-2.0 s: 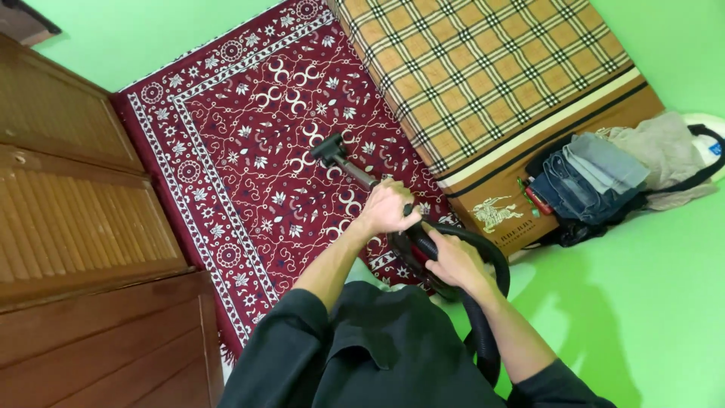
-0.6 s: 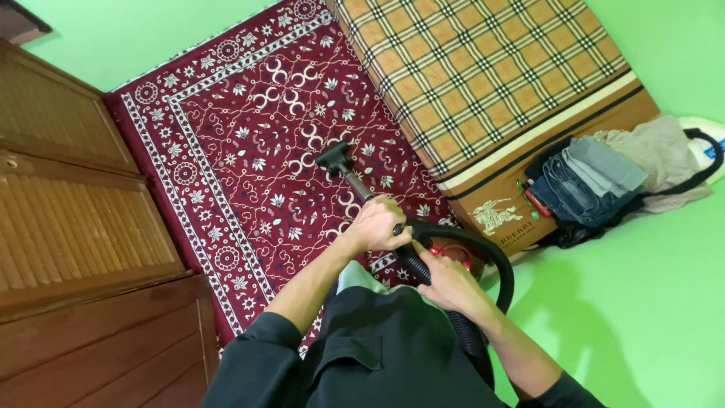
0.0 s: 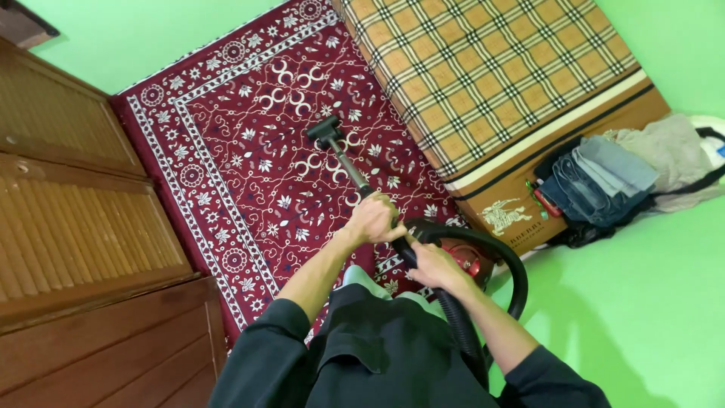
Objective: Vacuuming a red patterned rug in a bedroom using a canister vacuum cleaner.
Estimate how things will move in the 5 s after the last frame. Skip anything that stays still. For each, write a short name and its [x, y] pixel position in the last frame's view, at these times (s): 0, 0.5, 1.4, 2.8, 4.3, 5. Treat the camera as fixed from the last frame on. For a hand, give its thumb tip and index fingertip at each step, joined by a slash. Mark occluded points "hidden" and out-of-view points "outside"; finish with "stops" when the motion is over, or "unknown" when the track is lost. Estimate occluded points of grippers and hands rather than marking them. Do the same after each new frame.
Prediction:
vacuum wand with floor nozzle and black hose: [359, 182] [398, 201] [362, 172] [351, 180] [346, 186] [354, 188]
left hand: [403, 227]/[388, 228] [462, 230]/[443, 238] [402, 211]/[390, 214] [398, 218]/[385, 221] [391, 225]/[380, 228] [397, 228]/[385, 231]
right hand: [409, 282]/[411, 258] [476, 300]/[471, 266] [410, 265]/[411, 239] [409, 261]/[402, 226] [393, 279]/[412, 266] [399, 279]/[410, 251]

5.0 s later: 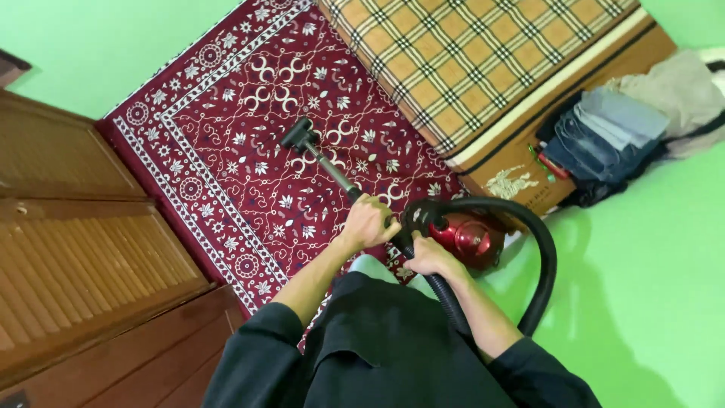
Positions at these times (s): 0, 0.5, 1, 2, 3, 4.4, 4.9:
vacuum wand with floor nozzle and black hose: [347, 186] [358, 261] [325, 241] [276, 235] [257, 342] [303, 193] [268, 264]
left hand: [396, 222]/[384, 226] [395, 312]/[381, 313] [356, 291]/[345, 291] [299, 295]/[289, 294] outside/[250, 407] [336, 245]/[331, 243] [287, 330]/[283, 324]
right hand: [404, 273]/[413, 242] [409, 373]/[417, 344] [363, 354]/[374, 316] [285, 340]/[310, 317] outside [331, 282]/[348, 270] [280, 369]/[298, 360]

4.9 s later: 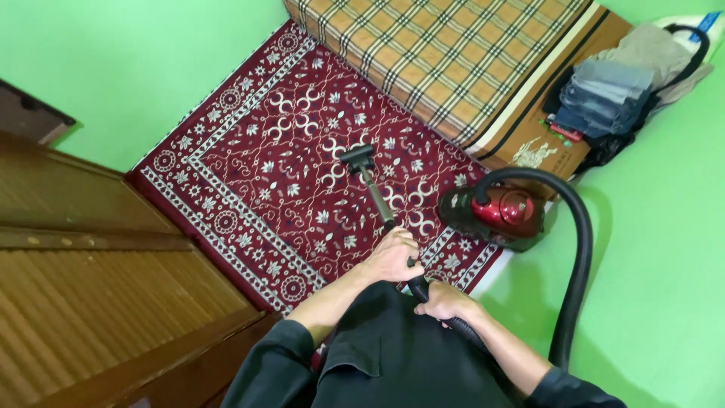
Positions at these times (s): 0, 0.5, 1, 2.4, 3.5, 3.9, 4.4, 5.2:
vacuum wand with floor nozzle and black hose: [384, 213] [375, 266] [390, 269] [420, 169] [380, 310] [385, 289] [401, 195] [430, 143]
left hand: [420, 266]/[412, 264] [408, 327]/[399, 325] [431, 323]/[422, 321] [466, 209]/[454, 209] [412, 385]/[402, 377] [415, 358]/[407, 353] [436, 246]/[426, 245] [471, 183]/[459, 187]
right hand: [417, 311]/[427, 304] [411, 374]/[424, 355] [419, 372]/[435, 358] [457, 245]/[469, 236] outside [397, 393]/[413, 387] [421, 284]/[434, 279] [461, 213]/[474, 214]

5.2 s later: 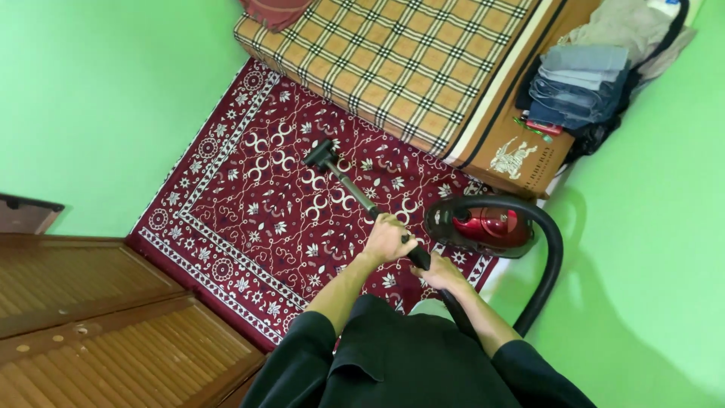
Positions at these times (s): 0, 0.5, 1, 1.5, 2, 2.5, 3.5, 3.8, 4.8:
vacuum wand with floor nozzle and black hose: [366, 203] [387, 284] [373, 316] [373, 212] [393, 157] [433, 163] [389, 150] [382, 140] [482, 147]
left hand: [414, 240]/[403, 244] [440, 324]/[427, 324] [416, 374]/[404, 372] [417, 248]/[406, 251] [446, 177]/[435, 183] [494, 174]/[482, 184] [443, 167]/[431, 177] [435, 154]/[423, 164] [545, 147]/[529, 161]
right hand: [405, 275]/[424, 268] [436, 373]/[454, 360] outside/[426, 394] [411, 290]/[427, 279] [442, 211]/[458, 201] [500, 212]/[512, 205] [440, 205]/[450, 197] [434, 189]/[445, 183] [567, 188]/[569, 182]

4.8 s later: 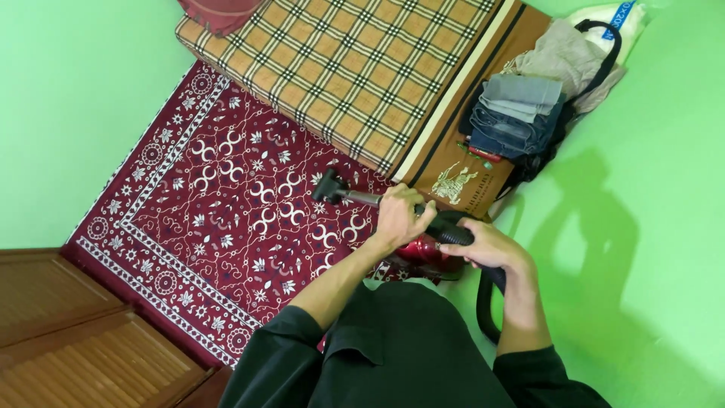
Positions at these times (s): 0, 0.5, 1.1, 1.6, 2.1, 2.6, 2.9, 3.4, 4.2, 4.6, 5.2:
vacuum wand with floor nozzle and black hose: [373, 201] [313, 183] [303, 163] [370, 183] [364, 197] [315, 162] [293, 138] [339, 145] [388, 173] [343, 146] [294, 109]
left hand: [432, 205]/[419, 215] [360, 207]/[348, 214] [355, 183]/[345, 191] [423, 189]/[415, 198] [417, 221]/[404, 230] [363, 181]/[353, 190] [340, 156]/[331, 163] [392, 154]/[386, 163] [449, 184]/[436, 197] [395, 161]/[385, 172] [341, 119]/[333, 130]
right hand: [443, 251]/[452, 240] [363, 247]/[375, 236] [356, 224]/[370, 212] [434, 234]/[446, 227] [425, 273]/[436, 257] [366, 228]/[381, 216] [343, 202]/[361, 192] [391, 197]/[408, 191] [449, 235]/[459, 226] [399, 209]/[412, 203] [353, 165]/[364, 163]

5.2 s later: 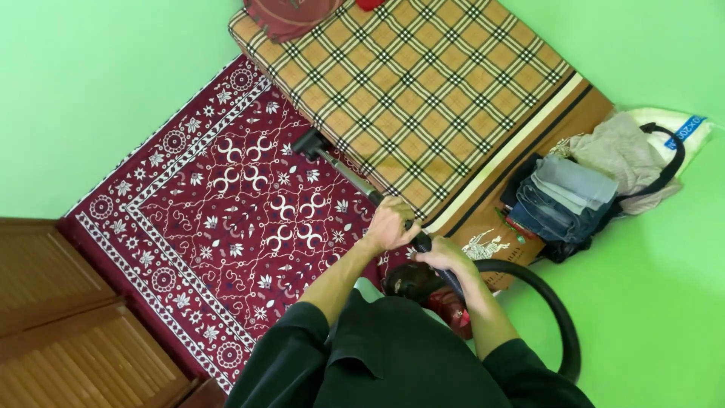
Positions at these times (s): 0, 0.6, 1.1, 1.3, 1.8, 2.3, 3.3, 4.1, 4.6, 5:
vacuum wand with floor nozzle and black hose: [368, 192] [402, 221] [473, 276] [475, 278] [414, 230] [381, 201] [467, 297] [404, 228] [405, 239] [460, 291]
left hand: [421, 223]/[407, 228] [463, 255]/[447, 257] [542, 299]/[517, 302] [545, 301]/[520, 304] [478, 261]/[458, 265] [442, 232]/[426, 236] [530, 324]/[509, 325] [465, 256]/[448, 258] [467, 270]/[450, 269] [540, 325]/[516, 323]
right hand: [416, 262]/[425, 258] [450, 285]/[461, 281] [536, 344]/[545, 339] [540, 349]/[548, 341] [462, 300]/[474, 296] [430, 273]/[440, 261] [517, 371]/[527, 347] [452, 304]/[457, 278] [454, 308]/[461, 282] [513, 362]/[528, 343]

